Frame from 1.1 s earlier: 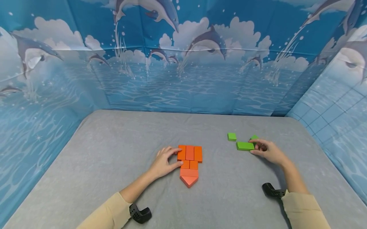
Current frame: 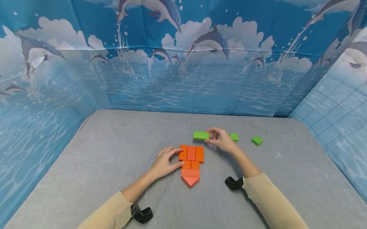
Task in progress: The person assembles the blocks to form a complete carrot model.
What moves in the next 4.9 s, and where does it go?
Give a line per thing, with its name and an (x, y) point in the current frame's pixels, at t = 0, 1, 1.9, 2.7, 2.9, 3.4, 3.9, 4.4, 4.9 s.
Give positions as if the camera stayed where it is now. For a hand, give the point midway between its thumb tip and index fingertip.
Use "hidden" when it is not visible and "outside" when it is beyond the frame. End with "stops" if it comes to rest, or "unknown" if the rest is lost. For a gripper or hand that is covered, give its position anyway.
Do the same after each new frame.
long green rectangular block: (201, 136) (193, 140) (192, 143) stops
small green square block: (234, 137) (234, 137) (234, 137) (234, 137) (234, 137) (234, 137) (224, 134) (206, 136) (202, 137)
right hand: (211, 137) (203, 139) (202, 142) (233, 131) (241, 133) (241, 137) (231, 135) (213, 137) (209, 139)

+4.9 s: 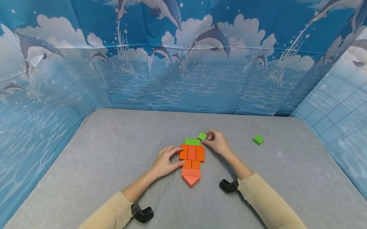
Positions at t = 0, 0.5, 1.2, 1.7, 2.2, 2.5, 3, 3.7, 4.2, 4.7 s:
small green square block: (259, 140) (259, 140) (259, 140) (259, 140) (259, 140) (257, 138) (228, 129) (189, 131) (184, 134) (184, 134)
right hand: (210, 138) (209, 139) (229, 132) (262, 136) (266, 140) (263, 138) (234, 129) (195, 131) (190, 133) (191, 132)

